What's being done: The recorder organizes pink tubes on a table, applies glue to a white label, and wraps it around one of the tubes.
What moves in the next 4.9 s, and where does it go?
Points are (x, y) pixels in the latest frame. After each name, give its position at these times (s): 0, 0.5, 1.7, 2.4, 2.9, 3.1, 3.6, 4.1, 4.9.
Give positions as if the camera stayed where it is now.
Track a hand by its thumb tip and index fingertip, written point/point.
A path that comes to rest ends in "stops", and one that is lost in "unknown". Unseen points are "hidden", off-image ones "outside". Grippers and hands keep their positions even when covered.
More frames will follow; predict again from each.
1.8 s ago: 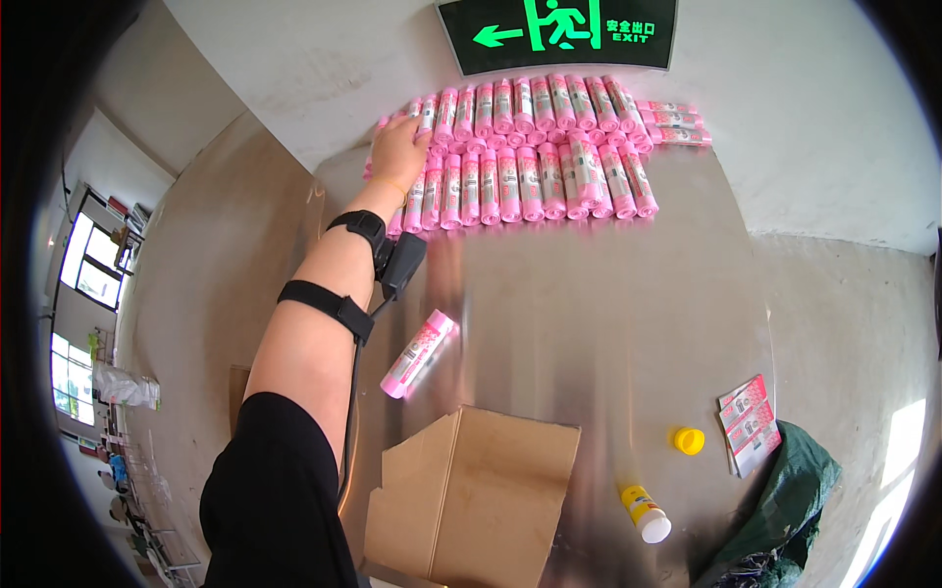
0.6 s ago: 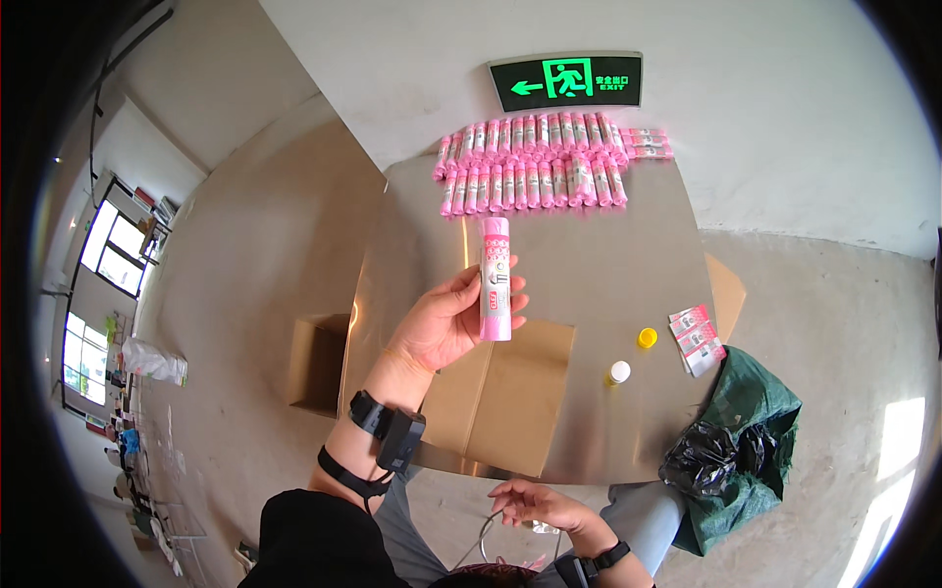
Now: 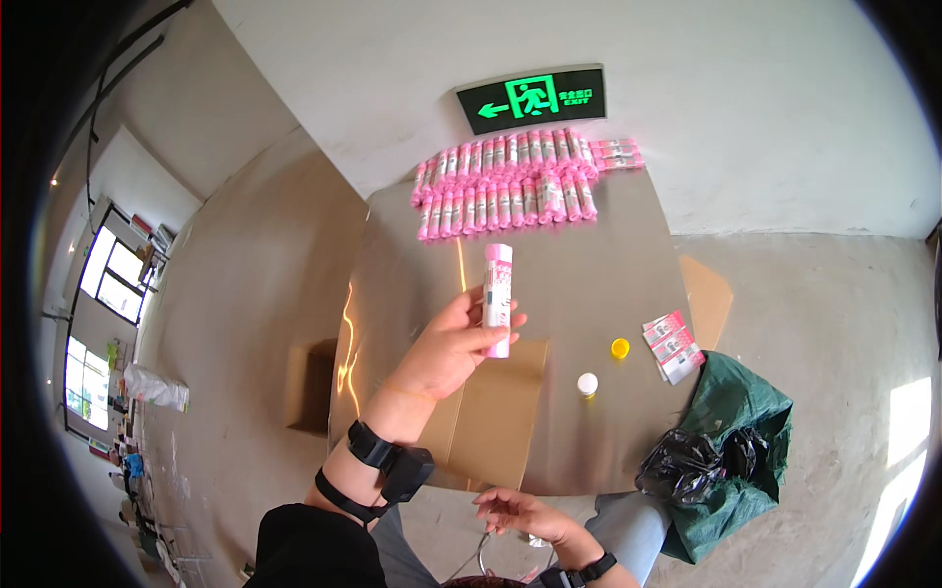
pink roll with printed label: (497, 300) (528, 211) (507, 303) (488, 289) (533, 193) stops
left hand: (500, 325)/(504, 291) (530, 212)/(535, 207) (526, 318)/(493, 233) (477, 259)/(490, 268) (544, 210)/(528, 186) (542, 220)/(531, 187) (462, 282)/(440, 246) (418, 446)/(384, 416) (449, 473)/(400, 441)
right hand: (493, 520)/(477, 503) (498, 526)/(487, 508) (495, 509)/(484, 496) (498, 515)/(485, 499) (503, 523)/(494, 506) (503, 522)/(496, 504) (495, 514)/(482, 497) (546, 512)/(541, 497) (652, 352)/(678, 334)

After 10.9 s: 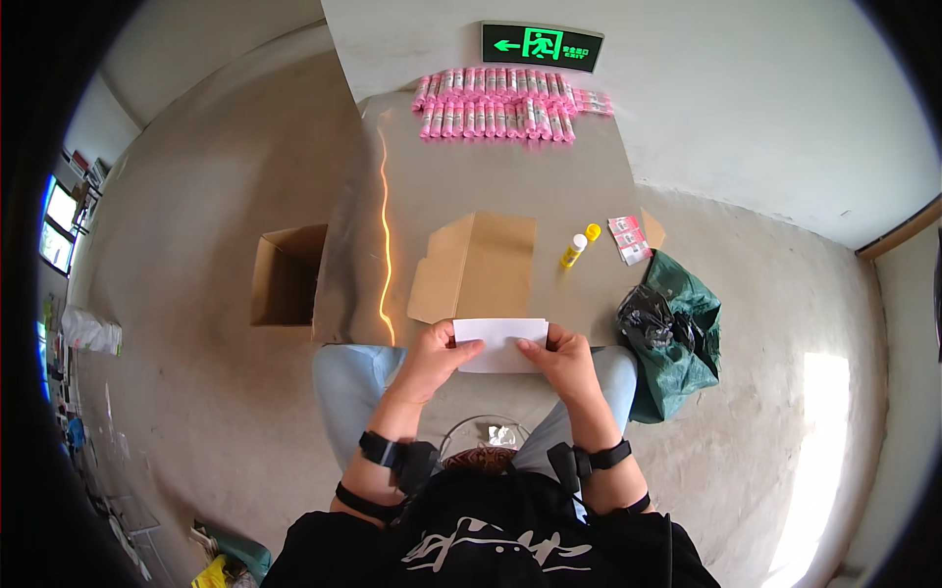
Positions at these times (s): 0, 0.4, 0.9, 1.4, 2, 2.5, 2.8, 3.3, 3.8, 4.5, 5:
white-backed paper labels: (500, 345) (490, 378) (490, 390) stops
left hand: (481, 343)/(484, 331) (464, 378)/(466, 360) (461, 396)/(462, 375) (455, 397)/(455, 373) (451, 399)/(456, 376) (447, 400)/(450, 375) (444, 400)/(447, 373) (444, 400)/(449, 372) (454, 401)/(455, 362) (449, 400)/(446, 362) unknown
right hand: (518, 342)/(518, 335) (519, 376)/(515, 366) (523, 384)/(519, 375) (532, 376)/(523, 371) (554, 372)/(533, 386) (563, 372)/(539, 383) (552, 380)/(535, 374) (544, 385)/(531, 375) (541, 384)/(529, 377) (539, 383)/(531, 375) (532, 385)/(531, 372)

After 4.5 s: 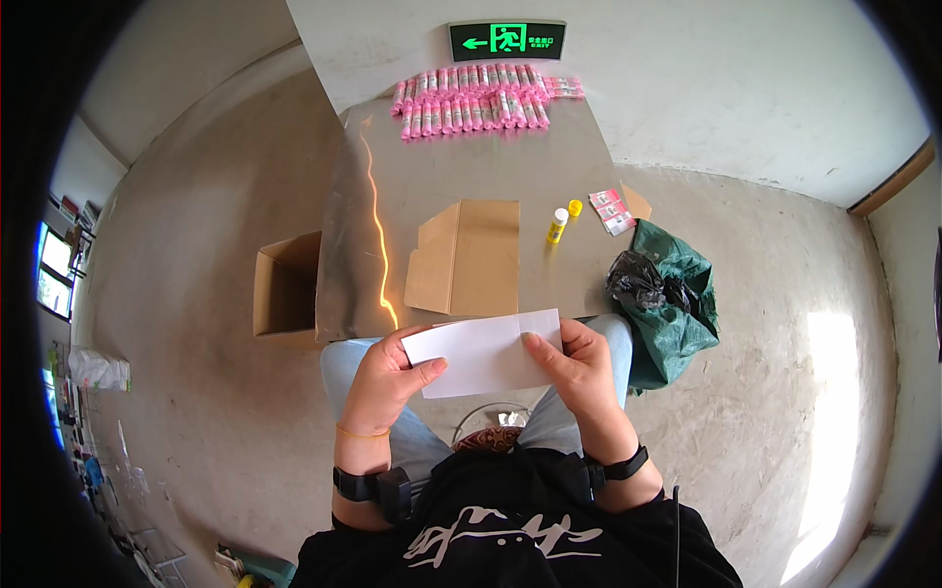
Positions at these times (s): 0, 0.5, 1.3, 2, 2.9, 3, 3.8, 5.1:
white-backed paper labels: (484, 353) (485, 354) (484, 342) (488, 311) (461, 293) (461, 293) (478, 295) (481, 308)
right hand: (529, 338)/(522, 334) (523, 341)/(521, 330) (529, 335)/(527, 315) (512, 302)/(510, 288) (484, 284)/(481, 282) (484, 284)/(481, 282) (517, 260)/(516, 257) (498, 287)/(492, 270)

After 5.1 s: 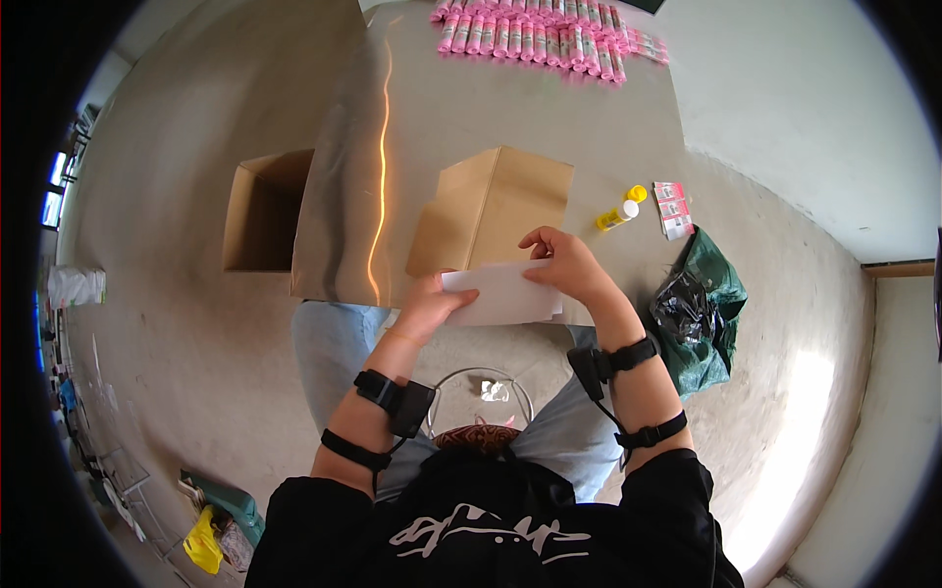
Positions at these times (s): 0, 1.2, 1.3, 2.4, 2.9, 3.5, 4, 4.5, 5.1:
white-backed paper labels: (502, 294) (508, 263) stops
left hand: (476, 294)/(474, 282) (494, 283)/(482, 275) (490, 290)/(480, 278) (490, 281)/(499, 256) stops
right hand: (529, 275)/(526, 249) (524, 299)/(519, 276) (523, 301)/(520, 276) (499, 317)/(523, 279) stops

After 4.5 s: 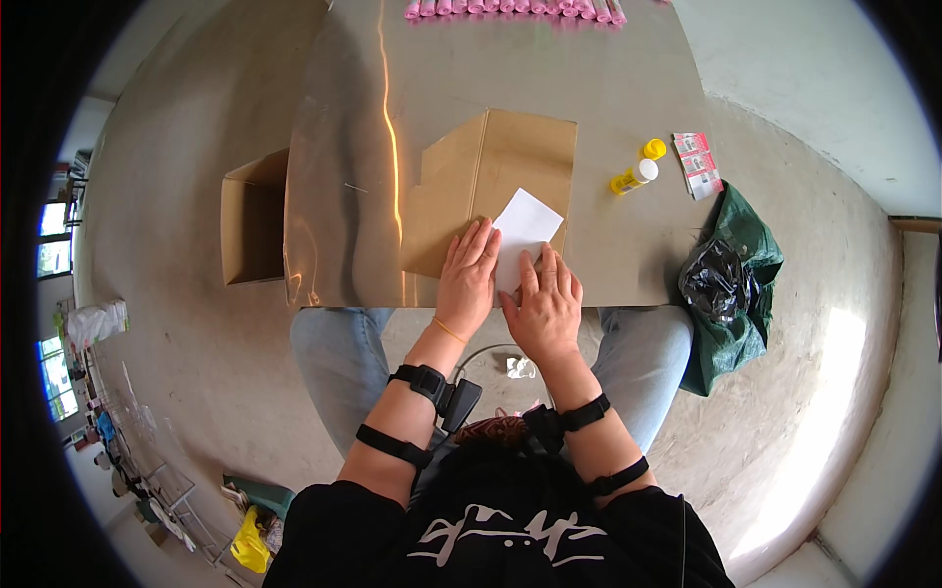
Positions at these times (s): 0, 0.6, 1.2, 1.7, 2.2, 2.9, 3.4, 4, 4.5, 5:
yellow glue stick: (634, 176) (634, 176) (634, 176) (634, 176) (597, 218) (537, 210) (533, 216) (527, 219) (555, 198) (577, 183)
left hand: (488, 267)/(500, 231) (491, 265)/(501, 232) (491, 287)/(501, 259) (484, 291)/(498, 260) (489, 289)/(502, 258) (496, 287)/(507, 256) stops

